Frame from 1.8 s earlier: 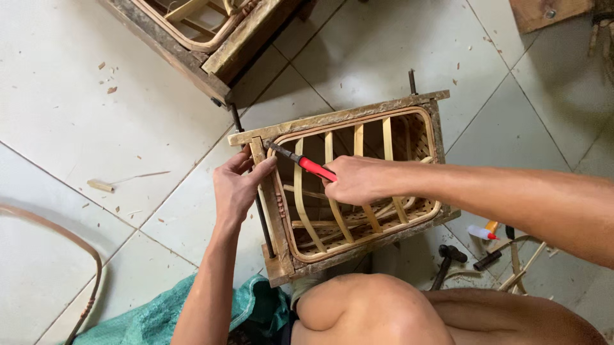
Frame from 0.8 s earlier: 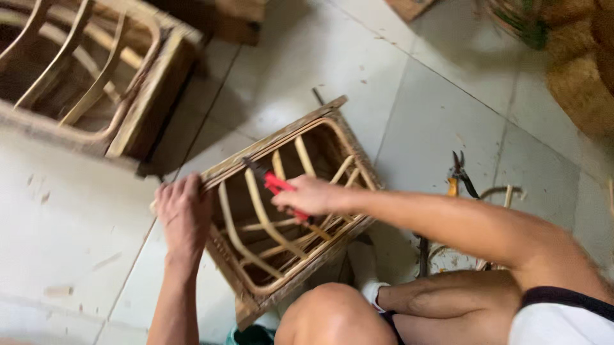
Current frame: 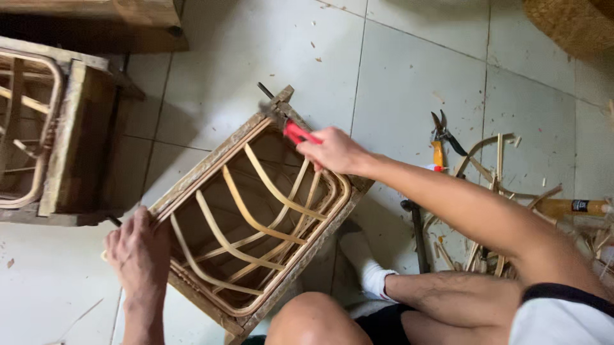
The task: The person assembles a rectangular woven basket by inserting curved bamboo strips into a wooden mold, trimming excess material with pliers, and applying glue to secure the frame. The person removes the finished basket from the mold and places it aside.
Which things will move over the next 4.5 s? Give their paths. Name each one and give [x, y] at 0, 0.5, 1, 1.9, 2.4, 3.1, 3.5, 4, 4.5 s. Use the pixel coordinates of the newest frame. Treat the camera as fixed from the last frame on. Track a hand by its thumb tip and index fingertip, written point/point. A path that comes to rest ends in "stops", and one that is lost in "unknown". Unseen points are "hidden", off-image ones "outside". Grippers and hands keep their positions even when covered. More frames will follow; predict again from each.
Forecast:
red-handled pliers: [294, 129] [400, 224] [306, 147] [290, 142] [405, 237] [398, 252] stops
wooden mold with woven basket: [251, 218] [249, 219] [249, 215] [251, 214] [243, 215] [246, 199] [243, 219] [175, 268] [105, 270]
left hand: [161, 218]/[146, 212] [151, 203]/[141, 180] [250, 140]/[243, 131] [258, 134]/[250, 132] [245, 137]/[237, 143] [246, 311]/[236, 289] [233, 318]/[223, 311] outside unknown
right hand: [299, 148]/[310, 161] [393, 243]/[392, 243] [315, 174]/[302, 174] [304, 173]/[314, 182] [395, 252]/[403, 256] [356, 196]/[349, 167] [352, 209]/[342, 197] [295, 233]/[290, 226] [246, 281]/[225, 262]

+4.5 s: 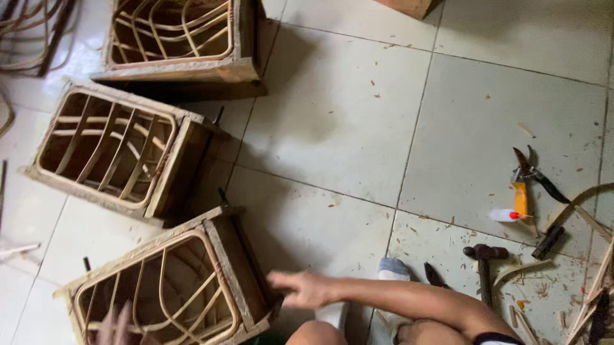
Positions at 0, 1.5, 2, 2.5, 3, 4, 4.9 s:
wooden mold with woven basket: [180, 38] [322, 119] [383, 196] [388, 198] [388, 193] [383, 191] [376, 194]
bunch of short bamboo strips: [173, 34] [173, 34] [173, 34] [384, 184] [377, 177] [396, 235] [371, 229]
right hand: [287, 301]/[273, 279] [400, 193]/[420, 160] [438, 271]/[443, 256] [373, 138]/[372, 130] [367, 159]/[364, 151] [369, 237]/[377, 237] [370, 227]/[368, 225]

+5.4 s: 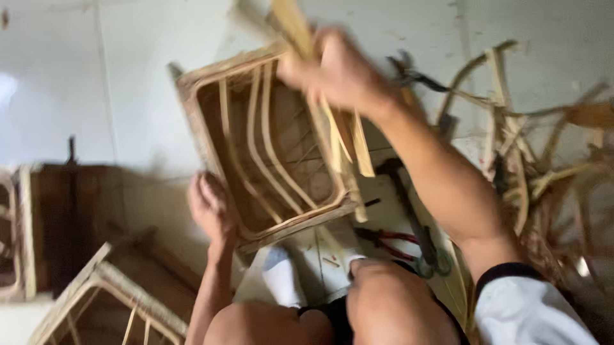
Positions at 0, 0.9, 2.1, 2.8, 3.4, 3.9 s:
bundle of loose bamboo strips: hidden hidden [270, 139] [272, 172] [273, 163] [243, 145]
left hand: [207, 181]/[205, 174] [231, 63]/[235, 86] [360, 164]/[344, 131] [224, 138]/[179, 123] [228, 145]/[190, 132] [223, 171]/[193, 152]
right hand: [294, 71]/[298, 68] [254, 96]/[273, 101] [436, 146]/[436, 132] [248, 142]/[245, 121] [244, 141]/[239, 111] [242, 141]/[245, 119]

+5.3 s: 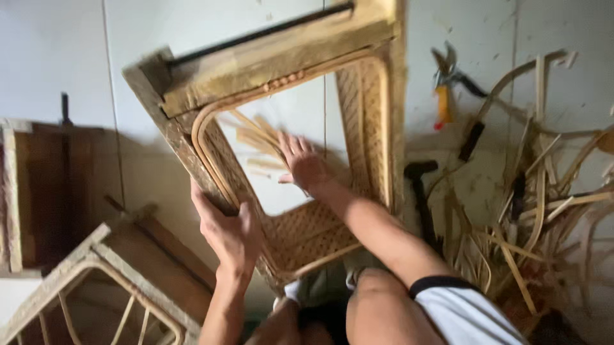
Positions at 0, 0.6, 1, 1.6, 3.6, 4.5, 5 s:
wooden mold with woven basket: [293, 153] [274, 143] [267, 142] [275, 140] [256, 148] [254, 119] [232, 116]
bundle of loose bamboo strips: [264, 144] [294, 149] [298, 125] [233, 103] hidden hidden hidden
black socket wrench: [471, 141] [471, 141] [471, 141] [471, 141] [471, 141] [406, 193] [359, 189]
left hand: [239, 195]/[190, 167] [219, 156]/[192, 135] [197, 138]/[195, 138] [224, 160]/[189, 146] [246, 188]/[216, 166] [248, 232]/[206, 221] [234, 235]/[221, 228]
right hand: [280, 178]/[284, 134] [278, 152]/[285, 158] [284, 160]/[283, 155] [231, 137]/[230, 121] [435, 247]/[436, 237] [409, 189]/[403, 187] [367, 180]/[363, 183]

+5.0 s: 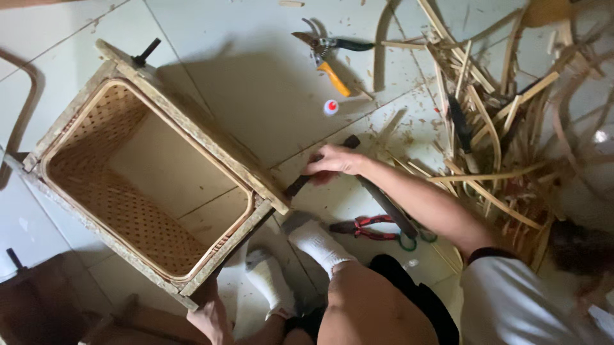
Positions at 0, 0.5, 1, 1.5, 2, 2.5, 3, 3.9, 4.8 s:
wooden mold with woven basket: [153, 177] [168, 175] [179, 169] [185, 161] [189, 174] [191, 204] [198, 209] [200, 197] [192, 190]
black socket wrench: [299, 183] [303, 181] [316, 183] [317, 170] [283, 102] [183, 58] [180, 78] [183, 65] [172, 56]
left hand: [214, 278]/[201, 276] [217, 273]/[211, 273] [223, 273]/[219, 275] [222, 264]/[221, 266] [211, 301]/[180, 271] [55, 169]/[82, 176] [70, 188]/[88, 192] [65, 157]/[90, 160] [50, 137]/[76, 141]
right hand: [304, 171]/[306, 173] [317, 195]/[326, 188] [327, 194]/[327, 185] [332, 168]/[336, 170] [290, 114]/[284, 99] [198, 67]/[190, 62] [196, 74]/[185, 73] [192, 63]/[207, 64] [191, 45]/[175, 43]

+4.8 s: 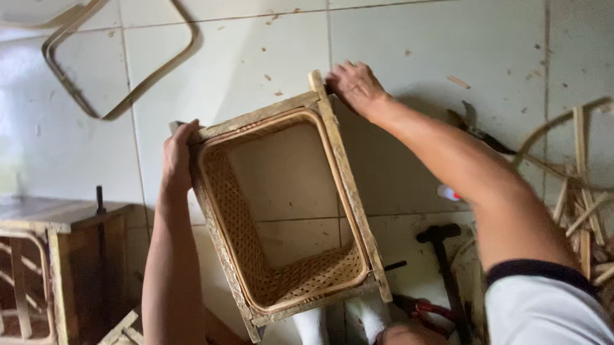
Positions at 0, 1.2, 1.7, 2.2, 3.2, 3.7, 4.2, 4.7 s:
wooden mold with woven basket: [280, 211] [272, 206] [272, 213] [275, 212] [296, 191] [287, 194] [274, 175] [268, 172]
black socket wrench: [330, 88] hidden [369, 163] stops
left hand: [191, 115]/[204, 122] [188, 200]/[187, 196] [184, 133]/[199, 141] [183, 128]/[204, 134] [189, 100]/[209, 108] [195, 129]/[217, 150] [277, 290]/[259, 277] [269, 290]/[257, 283]
right hand: [341, 78]/[327, 68] [324, 81]/[319, 93] [316, 70]/[308, 77] [318, 89]/[309, 87] [340, 62]/[332, 56] [394, 198]/[384, 174] [394, 237]/[388, 243] [386, 254]/[397, 245]

